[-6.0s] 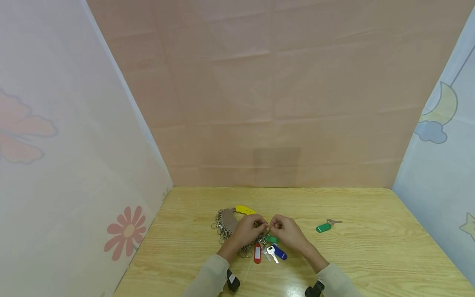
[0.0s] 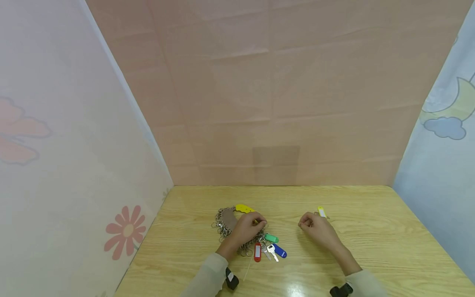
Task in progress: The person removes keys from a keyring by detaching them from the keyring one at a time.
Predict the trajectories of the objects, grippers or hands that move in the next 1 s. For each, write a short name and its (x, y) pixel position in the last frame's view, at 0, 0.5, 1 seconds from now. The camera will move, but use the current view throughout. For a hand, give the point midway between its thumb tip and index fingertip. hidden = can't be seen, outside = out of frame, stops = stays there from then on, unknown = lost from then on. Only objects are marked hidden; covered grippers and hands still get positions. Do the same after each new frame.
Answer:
right hand: (305, 228) (287, 236) unknown

